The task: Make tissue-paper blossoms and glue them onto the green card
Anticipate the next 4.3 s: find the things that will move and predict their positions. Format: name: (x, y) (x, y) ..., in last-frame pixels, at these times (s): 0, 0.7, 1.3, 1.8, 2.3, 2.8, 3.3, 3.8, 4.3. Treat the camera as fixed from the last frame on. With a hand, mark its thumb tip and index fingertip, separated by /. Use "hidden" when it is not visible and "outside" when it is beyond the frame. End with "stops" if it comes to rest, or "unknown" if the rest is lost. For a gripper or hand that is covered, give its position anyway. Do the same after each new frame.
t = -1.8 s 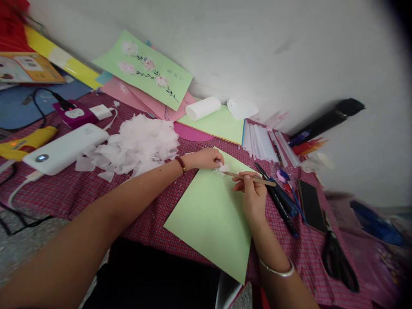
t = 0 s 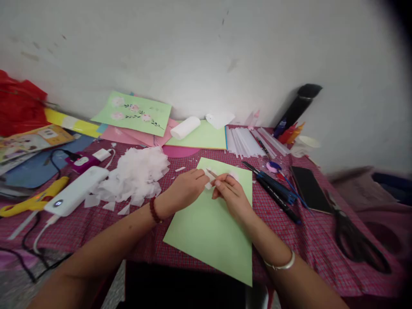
wooden craft stick: (220, 180) (224, 181) (234, 172) (224, 176) (217, 185) (226, 181) (224, 179) (234, 180) (229, 175)
small white tissue piece: (209, 184) (210, 184) (200, 174) (199, 179) (205, 191) (212, 195) (192, 181) (193, 182) (195, 182)
left hand: (204, 183)/(205, 188) (207, 192)/(210, 190) (197, 175)/(195, 176) (199, 179)/(201, 179) (209, 186)/(207, 188) (211, 195)/(208, 196) (192, 178)/(190, 179) (191, 179)/(192, 180) (191, 181)/(192, 183)
right hand: (215, 181)/(216, 184) (215, 185)/(218, 184) (231, 173)/(226, 173) (228, 176)/(221, 178) (209, 188)/(211, 190) (217, 184)/(219, 185) (233, 173)/(229, 177) (228, 181)/(229, 185) (222, 175)/(222, 177)

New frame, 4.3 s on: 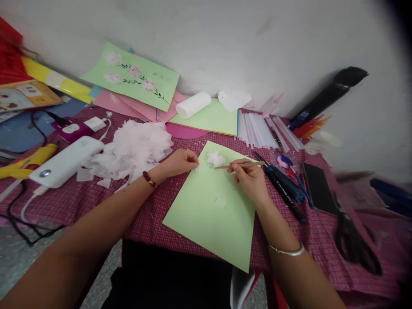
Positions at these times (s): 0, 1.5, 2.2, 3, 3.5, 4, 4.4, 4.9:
wooden craft stick: (239, 165) (248, 164) (244, 161) (231, 170) (249, 164) (253, 163) (265, 162) (253, 168)
small white tissue piece: (200, 168) (214, 163) (219, 164) (214, 161) hidden hidden hidden hidden
left hand: (196, 166)/(197, 168) (209, 162)/(209, 165) (214, 162)/(215, 164) (212, 157)/(212, 159) (209, 159)/(210, 159) (219, 163)/(219, 153) (207, 158)/(210, 154) (232, 179)/(218, 185)
right hand: (233, 164)/(231, 166) (240, 161)/(236, 165) (238, 159)/(235, 161) (229, 171)/(223, 169) (246, 160)/(241, 162) (252, 159)/(247, 161) (263, 158)/(258, 160) (253, 164)/(247, 168)

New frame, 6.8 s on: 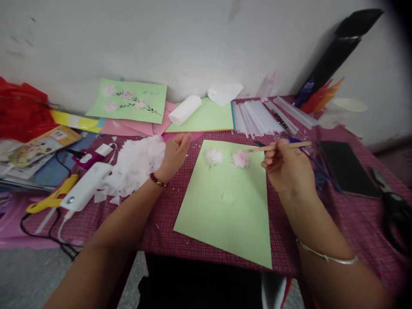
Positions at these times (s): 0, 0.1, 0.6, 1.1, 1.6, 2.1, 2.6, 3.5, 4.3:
wooden craft stick: (277, 147) (270, 149) (252, 154) (245, 158) (243, 159) (247, 157) (244, 159) (247, 157) (239, 158)
left hand: (190, 136)/(184, 150) (200, 147)/(197, 151) (206, 154)/(205, 155) (196, 156)/(196, 156) (197, 158)/(196, 161) (194, 160)/(196, 162) (194, 159)/(195, 161) (194, 160)/(196, 161) (209, 162)/(209, 160)
right hand: (280, 138)/(274, 145) (271, 140)/(265, 148) (250, 149)/(246, 153) (238, 156)/(235, 158) (237, 157)/(235, 160) (242, 155)/(237, 158) (238, 157)/(235, 161) (242, 156)/(238, 158) (234, 156)/(231, 157)

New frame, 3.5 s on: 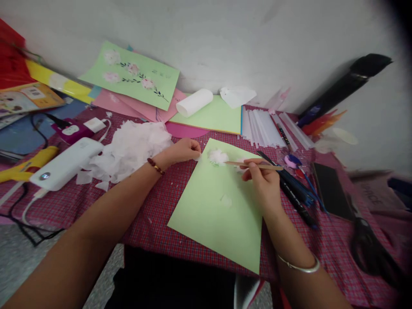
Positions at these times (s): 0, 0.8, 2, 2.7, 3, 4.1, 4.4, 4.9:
wooden craft stick: (254, 166) (245, 164) (231, 174) (251, 164) (252, 166) (245, 163) (245, 163) (248, 164)
small white tissue piece: (226, 200) (226, 200) (226, 200) (226, 200) (229, 194) (206, 161) (212, 159) (217, 157)
left hand: (198, 157)/(199, 158) (213, 163)/(214, 160) (208, 160)/(213, 159) (210, 156)/(210, 155) (226, 195)/(230, 193) (202, 162)/(203, 158) (208, 159)/(210, 160) (211, 159)/(214, 154)
right hand: (250, 163)/(244, 164) (242, 161)/(237, 162) (230, 175)/(224, 175) (258, 159)/(252, 163) (257, 160)/(249, 165) (244, 160)/(240, 161) (243, 159)/(241, 161) (246, 161)/(242, 162)

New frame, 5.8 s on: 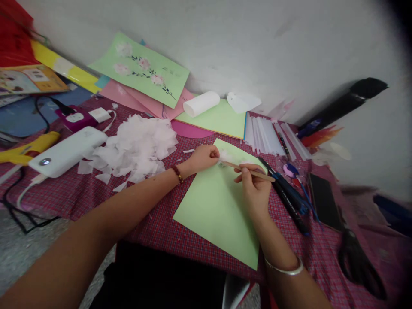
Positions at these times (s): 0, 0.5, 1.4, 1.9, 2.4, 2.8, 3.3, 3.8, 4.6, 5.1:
wooden craft stick: (250, 172) (233, 174) (249, 171) (251, 171) (250, 170) (250, 172) (250, 169) (239, 171) (220, 176) (245, 171)
small white tissue piece: hidden hidden hidden (161, 149) (188, 148) (214, 157) (220, 157) stops
left hand: (215, 159)/(218, 159) (212, 155)/(215, 156) (165, 160)/(164, 156) (157, 149)/(157, 153) (188, 146)/(185, 145) (215, 156)/(212, 152) (213, 160)/(215, 162) (215, 159)/(216, 160) stops
right hand: (245, 168)/(240, 168) (232, 175)/(227, 174) (247, 167)/(242, 170) (247, 167)/(242, 170) (251, 167)/(246, 170) (243, 166)/(239, 168) (248, 164)/(245, 165) (236, 169)/(231, 170) (224, 183)/(216, 177) (246, 169)/(240, 167)

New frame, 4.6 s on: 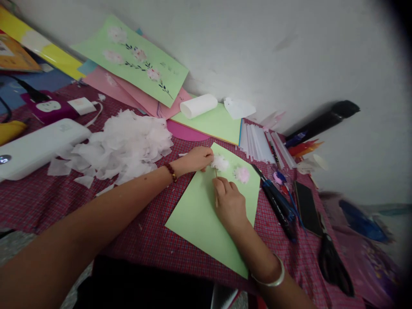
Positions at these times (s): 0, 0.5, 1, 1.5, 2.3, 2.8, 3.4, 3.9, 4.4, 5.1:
wooden craft stick: (216, 182) (242, 179) (228, 189) (249, 181) (239, 183) (248, 183) (246, 178) (248, 175) (248, 182) (248, 181)
small white tissue piece: hidden hidden hidden hidden hidden (192, 151) (207, 142) (221, 172) (223, 171) (224, 170)
left hand: (212, 159)/(209, 163) (211, 161)/(211, 163) (211, 166)/(212, 169) (193, 114)/(194, 115) (165, 155)/(160, 156) (182, 146)/(181, 148) (205, 140)/(207, 146) (216, 170)/(218, 169) (222, 165)/(220, 170) (205, 157)/(201, 162)
right hand: (219, 190)/(212, 183) (243, 176)/(236, 174) (226, 190)/(218, 187) (252, 177)/(246, 183) (237, 180)/(229, 183) (244, 177)/(238, 181) (244, 172)/(240, 174) (250, 172)/(244, 173) (245, 178)/(239, 181) (245, 178)/(239, 180)

